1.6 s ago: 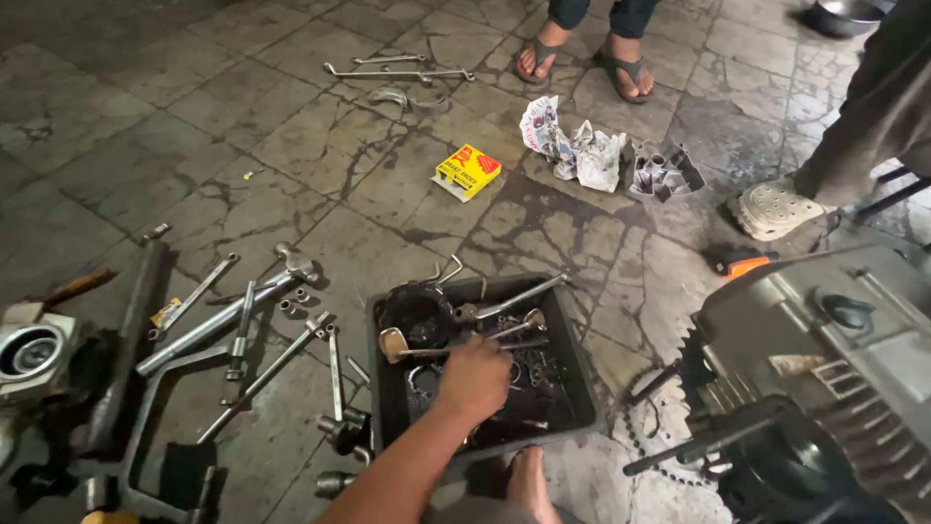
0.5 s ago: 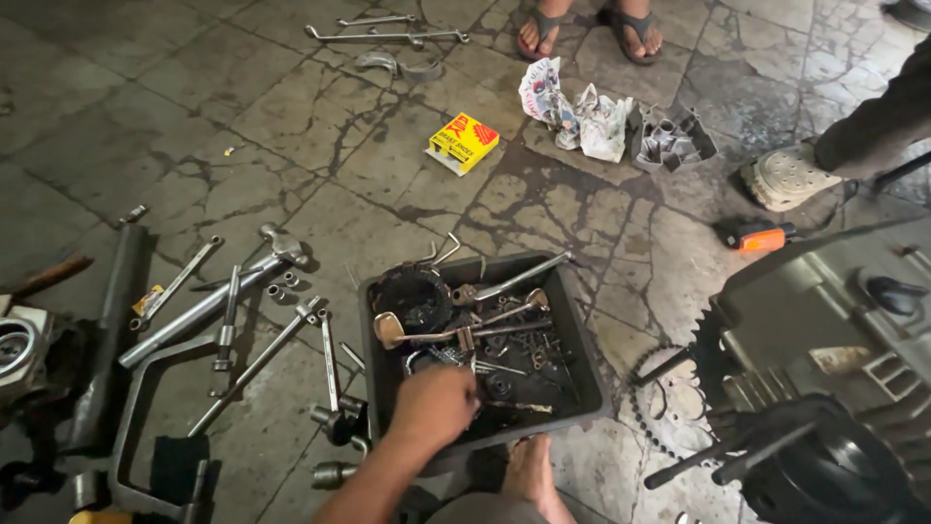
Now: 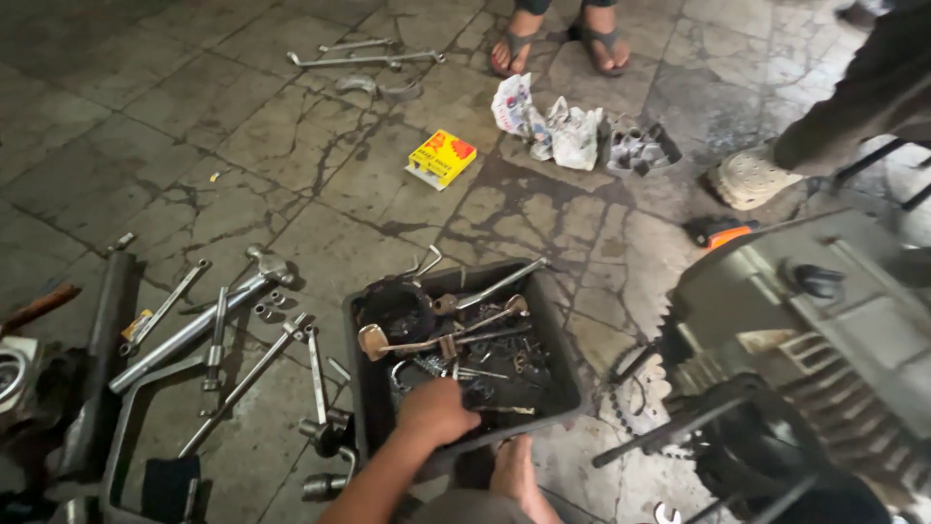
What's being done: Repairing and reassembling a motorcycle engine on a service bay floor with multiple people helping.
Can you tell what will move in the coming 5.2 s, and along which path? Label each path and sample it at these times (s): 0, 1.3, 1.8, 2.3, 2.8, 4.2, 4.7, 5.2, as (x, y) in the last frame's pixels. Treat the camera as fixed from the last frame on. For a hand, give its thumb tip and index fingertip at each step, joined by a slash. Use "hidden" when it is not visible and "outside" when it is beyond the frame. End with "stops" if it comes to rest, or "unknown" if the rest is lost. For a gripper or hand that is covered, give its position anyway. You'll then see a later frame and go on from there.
steel open-ended spanner: (668, 517) outside outside outside outside outside outside outside
left hand: (466, 417)/(454, 409) outside outside outside outside outside outside outside
right hand: (506, 441)/(508, 434) outside outside outside outside outside outside outside

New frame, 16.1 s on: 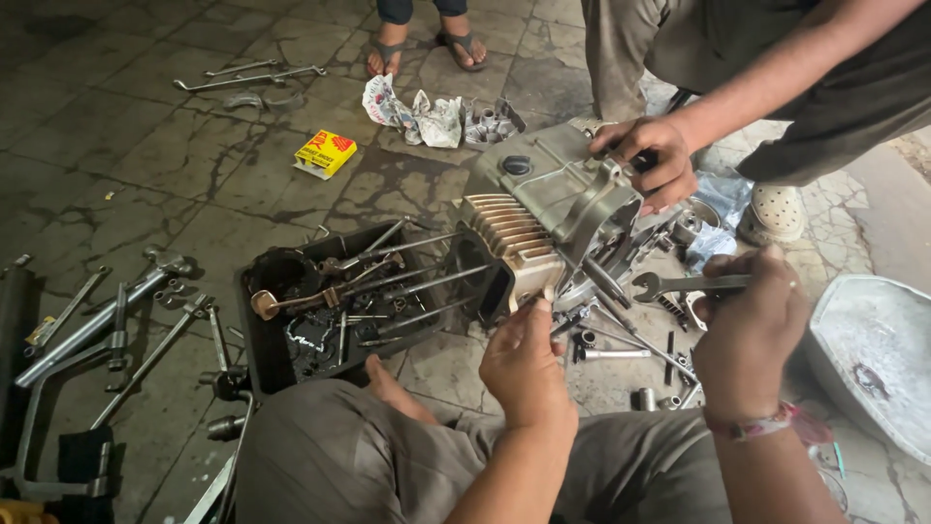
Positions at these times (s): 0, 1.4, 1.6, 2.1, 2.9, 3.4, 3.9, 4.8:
steel open-ended spanner: (713, 284) (577, 362) (636, 301) (682, 261) (616, 291) (618, 452) (661, 485) (702, 309)
left hand: (541, 302)/(541, 306) (538, 299)/(544, 310) (538, 297)/(543, 308) (540, 294)/(545, 313) (536, 320)/(536, 328) (546, 401)/(556, 412) (551, 409)/(548, 411) (497, 298)/(487, 257)
right hand: (775, 252)/(730, 267) (566, 330)/(577, 329) (626, 287)/(613, 306) (667, 236)/(653, 262) (614, 277)/(610, 295) (611, 425)/(590, 418) (648, 453)/(634, 450) (675, 295)/(660, 326)

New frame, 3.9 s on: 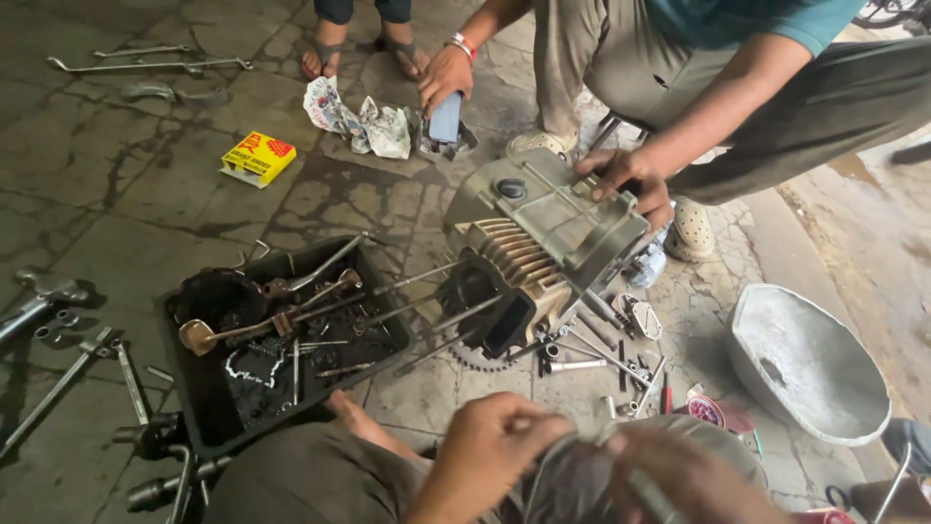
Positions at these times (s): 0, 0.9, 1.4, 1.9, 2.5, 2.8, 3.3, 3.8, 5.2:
steel open-ended spanner: (640, 485) (671, 319) (657, 318) (658, 316) (664, 299) (656, 305) (624, 325) (661, 307) (606, 340)
left hand: (555, 432)/(545, 432) (496, 323)/(470, 275) (498, 323)/(469, 272) (498, 321)/(470, 274) (505, 324)/(469, 271) (503, 322)/(469, 268) (511, 328)/(484, 271) (508, 329)/(482, 277) (509, 333)/(484, 280)
right hand: (628, 457)/(610, 453) (647, 306)/(633, 335) (630, 305)/(617, 329) (633, 303)/(617, 329) (653, 286)/(634, 312) (647, 296)/(633, 318) (613, 313)/(616, 331) (660, 298)/(657, 313) (594, 338)/(597, 347)

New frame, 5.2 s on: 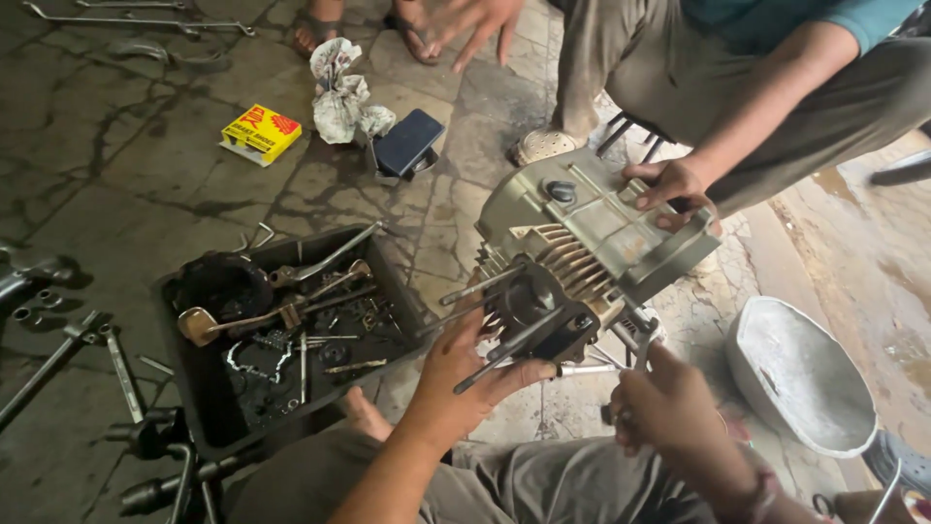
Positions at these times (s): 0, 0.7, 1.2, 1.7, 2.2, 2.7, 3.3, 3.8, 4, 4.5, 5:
steel open-ended spanner: (636, 373) (659, 414) (713, 344) (707, 342) (684, 356) (681, 367) (677, 377) (682, 367) (681, 365) (671, 347) (666, 353)
left hand: (554, 371)/(519, 306) (555, 375)/(525, 305) (551, 371)/(515, 301) (550, 369)/(523, 306) (550, 369)/(520, 309) (551, 373)/(520, 306) (557, 376)/(521, 304) (558, 373)/(520, 302) (563, 376)/(527, 309) (584, 377)/(535, 294) (580, 369)/(539, 297)
right hand: (624, 370)/(624, 378) (659, 430)/(657, 382) (716, 338)/(664, 339) (700, 329)/(652, 343) (671, 343)/(663, 359) (665, 347)/(674, 370) (661, 354)/(668, 371) (664, 357)/(668, 370) (668, 336)/(664, 349) (635, 332)/(633, 345) (626, 335)/(621, 341)

